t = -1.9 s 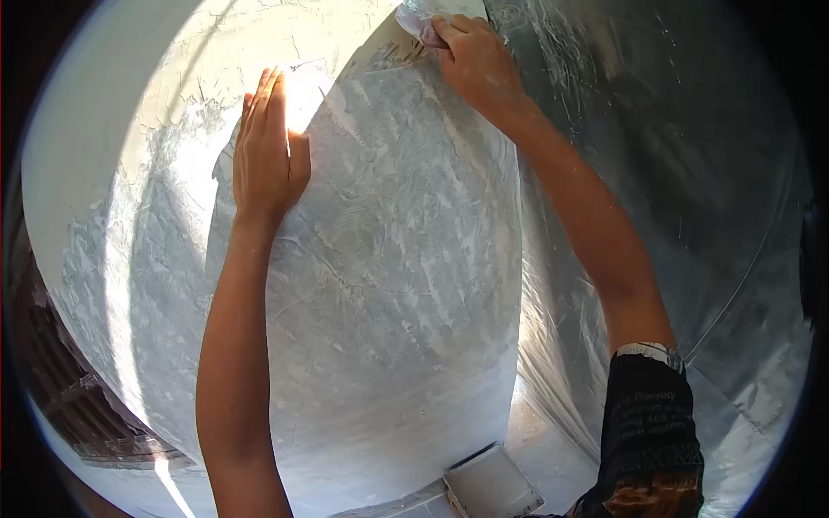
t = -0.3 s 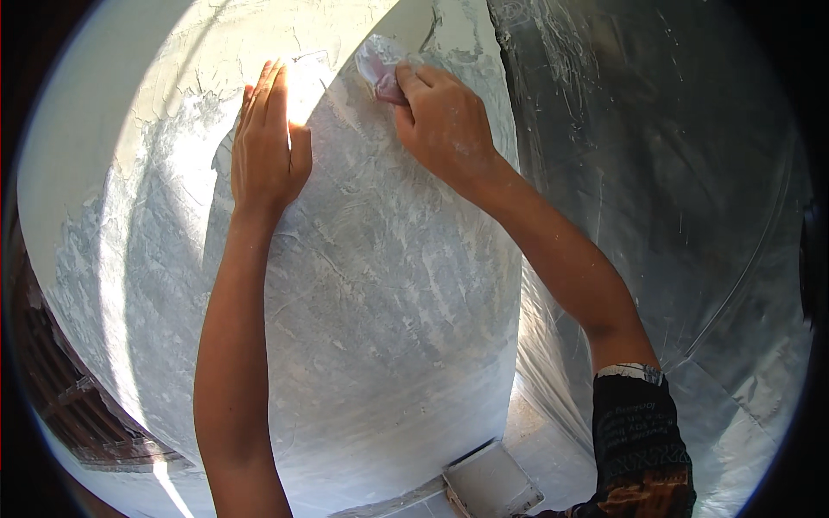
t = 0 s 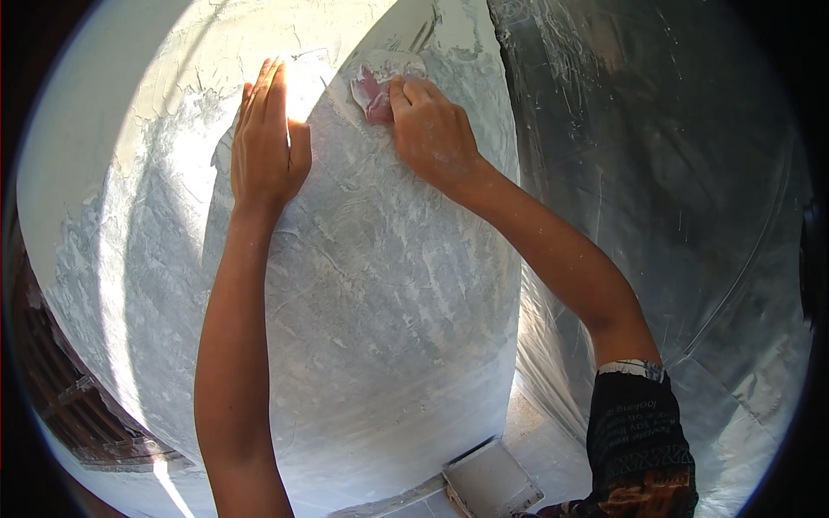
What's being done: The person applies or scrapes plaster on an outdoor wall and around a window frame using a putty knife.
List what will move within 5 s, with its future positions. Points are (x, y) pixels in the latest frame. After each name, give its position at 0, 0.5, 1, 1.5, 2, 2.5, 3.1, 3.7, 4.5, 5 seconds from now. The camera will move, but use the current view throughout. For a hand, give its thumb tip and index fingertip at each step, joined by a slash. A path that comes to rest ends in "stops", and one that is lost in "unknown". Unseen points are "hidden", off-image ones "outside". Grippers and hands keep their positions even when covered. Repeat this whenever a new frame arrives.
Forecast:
pink plastic putty scraper: (377, 91) (403, 96) (403, 111) (371, 111) (366, 81) (398, 41) (429, 15) (388, 87) (405, 10) (407, 15)
right hand: (406, 104)/(402, 79) (431, 103)/(429, 75) (432, 117)/(427, 93) (405, 120)/(400, 101) (395, 106)/(397, 90) (421, 77)/(418, 57) (439, 51)/(440, 29) (415, 95)/(417, 72) (415, 44)/(417, 24) (421, 46)/(423, 35)

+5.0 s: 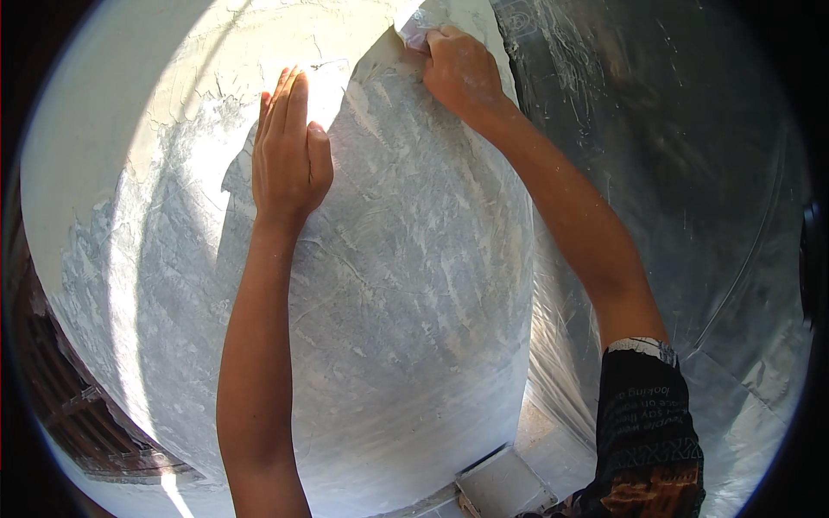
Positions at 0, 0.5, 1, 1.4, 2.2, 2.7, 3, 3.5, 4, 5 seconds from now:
pink plastic putty scraper: (416, 28) (412, 52) (375, 89) (412, 46) (443, 18) (436, 38) (355, 115) (383, 74) (424, 48) (444, 21)
right hand: (430, 59)/(432, 48) (430, 77)/(429, 57) (400, 102)/(400, 85) (428, 73)/(424, 53) (451, 54)/(450, 35) (442, 75)/(442, 53) (387, 130)/(388, 113) (398, 107)/(399, 89) (433, 85)/(432, 73) (451, 58)/(449, 47)

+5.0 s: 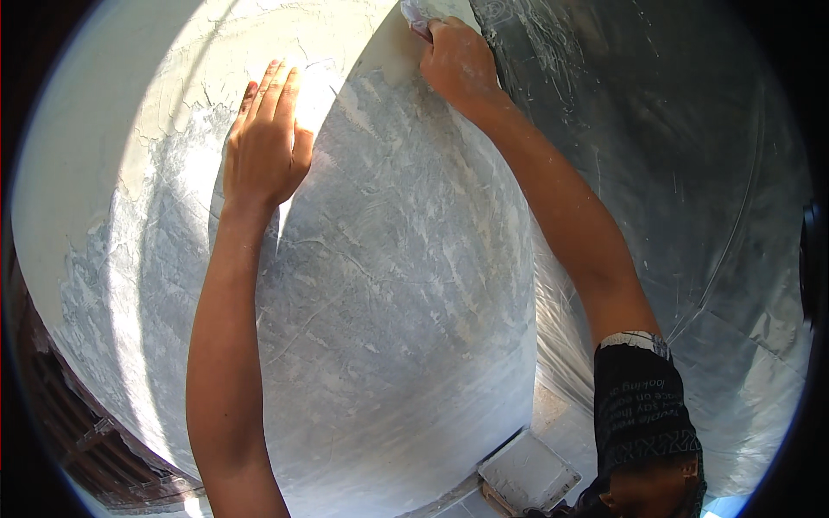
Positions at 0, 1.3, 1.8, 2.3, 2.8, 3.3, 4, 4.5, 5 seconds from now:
pink plastic putty scraper: (418, 17) (536, 365) (531, 464) (497, 497) (484, 516) outside (511, 492) (490, 484) (498, 483)
right hand: (429, 51)/(426, 41) (538, 373)/(532, 376) (528, 472)/(529, 478) (498, 503)/(498, 504) outside outside (511, 496)/(512, 496) (498, 484)/(499, 484) (503, 487)/(501, 486)

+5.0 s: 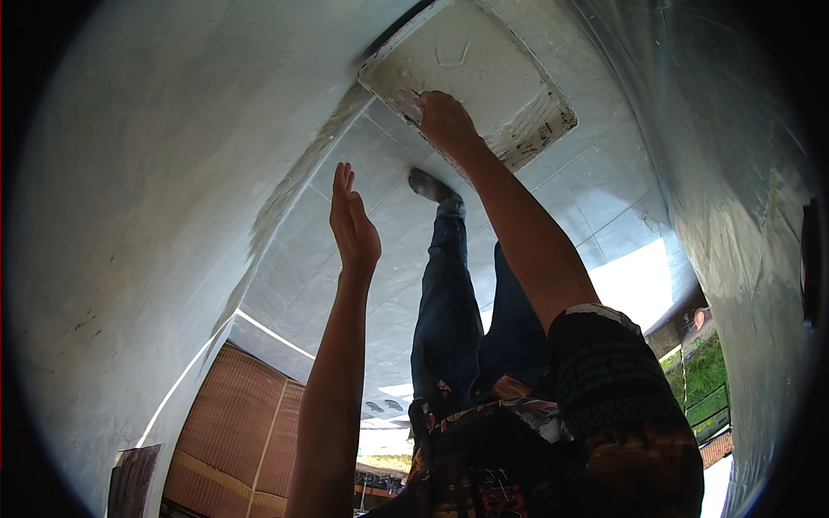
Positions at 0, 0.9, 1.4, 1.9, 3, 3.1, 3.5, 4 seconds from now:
pink plastic putty scraper: (413, 102) (398, 87) (416, 86) (409, 86) hidden hidden hidden hidden
right hand: (424, 110)/(420, 107) (407, 93)/(404, 88) (428, 93)/(427, 87) (412, 89)/(413, 82) unknown

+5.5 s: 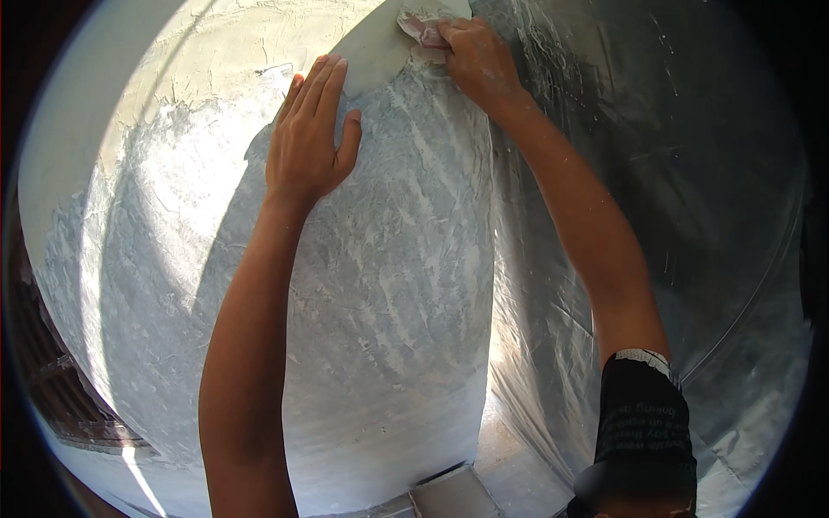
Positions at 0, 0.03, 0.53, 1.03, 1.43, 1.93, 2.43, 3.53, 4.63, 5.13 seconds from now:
pink plastic putty scraper: (424, 31) (424, 40) (421, 68) (411, 103) (396, 52) (403, 51) (408, 42) (397, 39) (449, 18) (428, 22)
left hand: (344, 111)/(344, 60) (344, 110)/(343, 60) (346, 110)/(340, 62) (345, 111)/(340, 63) (342, 109)/(338, 60) (343, 108)/(332, 60) (341, 109)/(331, 61) (337, 112)/(327, 63) (346, 106)/(339, 59) unknown
right hand: (451, 49)/(442, 30) (450, 58)/(441, 40) (445, 86)/(437, 71) (437, 108)/(429, 89) (421, 67)/(415, 47) (423, 67)/(422, 53) (422, 59)/(422, 50) (425, 58)/(422, 55) (459, 40)/(459, 30) (439, 42)/(443, 38)

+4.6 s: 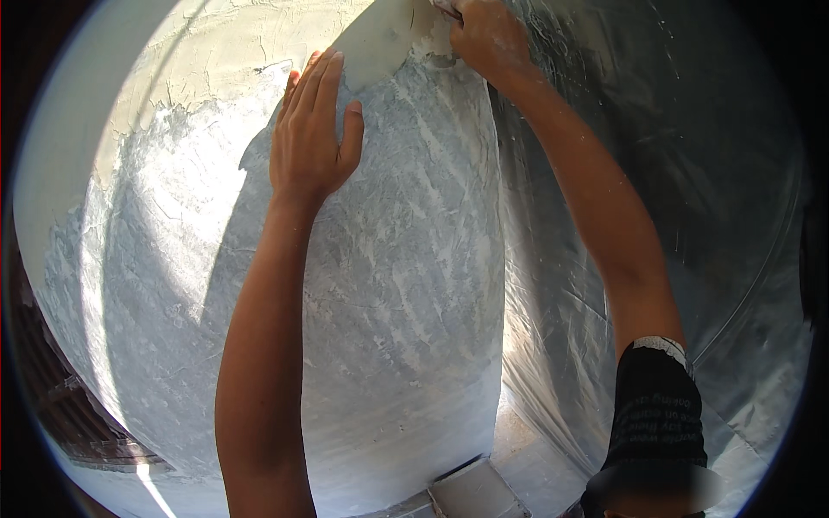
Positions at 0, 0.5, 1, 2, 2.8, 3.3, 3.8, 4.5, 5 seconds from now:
pink plastic putty scraper: (444, 9) (424, 14) (410, 13) (392, 42) (422, 16) (397, 21) (424, 33) (399, 67) (391, 41)
right hand: (456, 31)/(455, 21) (437, 34)/(440, 30) (427, 35)/(430, 30) (419, 55)/(416, 40) (422, 30)/(423, 23) (414, 48)/(416, 40) (436, 56)/(437, 47) (424, 86)/(421, 74) (408, 70)/(408, 59)

